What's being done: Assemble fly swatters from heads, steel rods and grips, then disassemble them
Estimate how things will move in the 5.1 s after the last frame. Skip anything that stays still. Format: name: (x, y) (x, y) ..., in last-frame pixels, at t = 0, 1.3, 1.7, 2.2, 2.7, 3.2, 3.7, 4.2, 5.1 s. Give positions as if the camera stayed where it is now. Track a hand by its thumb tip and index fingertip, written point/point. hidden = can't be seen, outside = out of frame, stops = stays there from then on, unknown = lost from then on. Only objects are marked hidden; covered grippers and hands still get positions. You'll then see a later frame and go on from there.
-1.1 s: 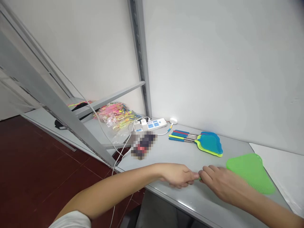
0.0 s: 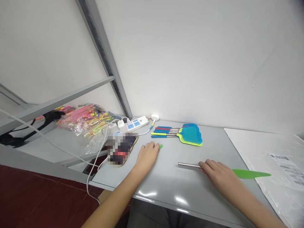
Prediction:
green swatter head: (249, 174) (192, 166) (171, 167) (178, 165) (177, 173) (177, 171) (151, 164) (150, 153) (137, 156)
steel rod: (192, 166) (268, 177) (224, 165) (217, 160) (223, 165) (231, 174) (289, 192) (227, 192) (182, 174)
green grip: (160, 147) (231, 204) stops
left hand: (158, 150)/(158, 149) (182, 165)/(189, 166) (165, 172)/(174, 171) (174, 171)/(185, 172) (162, 158)/(168, 156) (171, 160)/(176, 162) (148, 156)/(149, 157) (163, 168)/(161, 158) (146, 167)/(146, 158)
right hand: (209, 169)/(201, 167) (245, 160)/(239, 176) (244, 153)/(239, 163) (207, 151)/(194, 152) (197, 164)/(199, 161) (197, 166)/(203, 169) (237, 169)/(248, 174) (211, 172)/(208, 174) (187, 168)/(189, 167)

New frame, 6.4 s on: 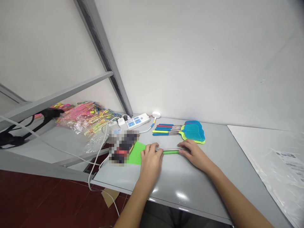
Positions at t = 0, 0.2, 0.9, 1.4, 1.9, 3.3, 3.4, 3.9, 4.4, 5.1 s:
green grip: (171, 153) (172, 151) (170, 150) (170, 150) (170, 150) (170, 150) (170, 150) (170, 150) (170, 150) (177, 150)
blue swatter head: (193, 132) (193, 132) (197, 129) (213, 138) (255, 178) (250, 163) (246, 160) (283, 147) (271, 173) (251, 181)
steel rod: hidden hidden hidden (183, 135) hidden hidden hidden (224, 157) (207, 161) (197, 166)
blue grip: hidden hidden hidden (167, 134) (196, 175) (199, 171) (196, 171) (177, 180) (175, 159) (174, 156)
left hand: (161, 154)/(164, 153) (164, 153)/(168, 143) (168, 150)/(171, 146) (169, 142)/(166, 130) (199, 179)/(188, 174) (203, 180)/(192, 183) (201, 180)/(187, 184) (183, 183)/(167, 187) (173, 160)/(175, 160) (173, 153)/(176, 153)
right hand: (180, 150)/(177, 147) (177, 153)/(176, 149) (176, 130)/(177, 131) (185, 136)/(183, 138) (203, 178)/(209, 185) (207, 172)/(211, 178) (203, 170)/(207, 175) (232, 161)/(226, 160) (216, 167)/(209, 161) (203, 171)/(202, 170)

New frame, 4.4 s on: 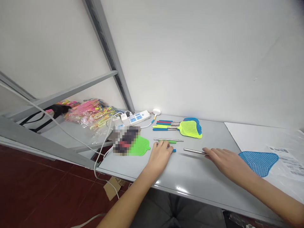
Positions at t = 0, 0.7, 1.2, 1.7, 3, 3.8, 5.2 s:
blue swatter head: (259, 162) (240, 170) (245, 174) (228, 175) (217, 152) (135, 155) (137, 149)
steel rod: (202, 152) (192, 158) (192, 160) (184, 172) (154, 154) (146, 184) (126, 169)
blue grip: (173, 151) (172, 147) (171, 144) stops
left hand: (171, 151)/(173, 152) (170, 146)/(174, 146) (171, 146)/(170, 142) (179, 177)/(175, 178) (159, 154)/(166, 152) (131, 157)/(136, 159) (130, 162)/(127, 154)
right hand: (209, 157)/(204, 153) (198, 161)/(197, 161) (199, 164)/(198, 163) (221, 164)/(226, 141) (237, 176)/(235, 179) (138, 169)/(136, 147) (134, 157)/(141, 141)

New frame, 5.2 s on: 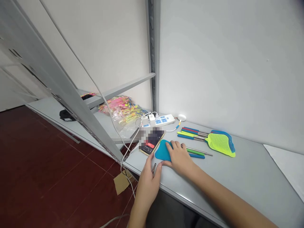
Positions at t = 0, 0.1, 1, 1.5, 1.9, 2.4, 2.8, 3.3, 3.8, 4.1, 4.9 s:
steel rod: (199, 151) (199, 151) (199, 151) (199, 151) (199, 151) (199, 151) (199, 151) (199, 151) (207, 148) (206, 149) (206, 152)
steel rod: (154, 168) (155, 168) (156, 172) (156, 172) (185, 163) (198, 152) (212, 138) (207, 143) (209, 145) (208, 146) (208, 150)
left hand: (159, 163)/(155, 153) (160, 163)/(155, 153) (167, 162)/(169, 162) (168, 161)/(169, 156) (167, 136)/(177, 147) (183, 135)/(194, 147) (206, 135)/(202, 139) (198, 143)/(202, 146) (202, 146)/(203, 147) (203, 154)/(204, 147) (201, 157)/(204, 150)
right hand: (161, 159)/(166, 143) (161, 159)/(165, 143) (180, 156)/(181, 152) (179, 155)/(178, 153) (190, 159)/(183, 154) (204, 165)/(199, 162) (220, 148)/(216, 147) (215, 150)/(211, 149) (215, 150)/(212, 149) (217, 152)/(213, 151) (217, 154)/(214, 154)

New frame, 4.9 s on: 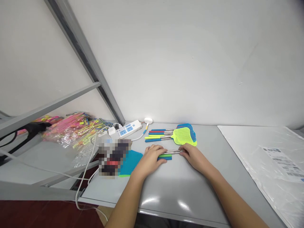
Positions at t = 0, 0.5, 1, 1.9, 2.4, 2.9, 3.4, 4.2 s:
steel rod: (171, 153) (171, 155) (170, 155) (164, 160) stops
steel rod: (171, 151) (171, 152) (170, 152) (163, 158) stops
yellow swatter head: (183, 136) (183, 136) (183, 136) (183, 136) (189, 136) (221, 170) (234, 187) (264, 199)
yellow grip: (153, 137) (153, 137) (153, 137) (153, 137) (154, 138) (169, 167) (181, 199) (189, 166)
left hand: (167, 161)/(169, 152) (166, 162)/(169, 153) (159, 151)/(160, 149) (157, 168)/(162, 166) (155, 166)/(158, 165) (171, 169)/(169, 162) (180, 207)/(174, 205) (186, 164)/(184, 166)
right hand: (181, 152)/(179, 152) (183, 153)/(180, 153) (185, 153)/(181, 154) (166, 139)/(165, 140) (166, 135)/(167, 137) (182, 173)/(189, 179) (187, 201)/(195, 210) (193, 168)/(207, 179)

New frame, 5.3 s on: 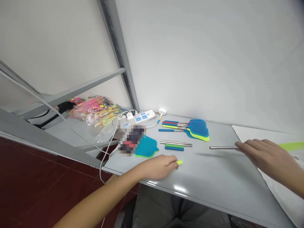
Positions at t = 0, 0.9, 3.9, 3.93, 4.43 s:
yellow swatter head: hidden (245, 166) (220, 163) (218, 164) (179, 182)
steel rod: hidden (204, 166) (165, 171) (168, 173) (168, 209)
yellow grip: (179, 163) (179, 152) (174, 154) stops
left hand: (177, 164)/(174, 171) (178, 153)/(178, 152) (192, 175)/(180, 180) (196, 179)/(183, 185) (168, 184)/(167, 190)

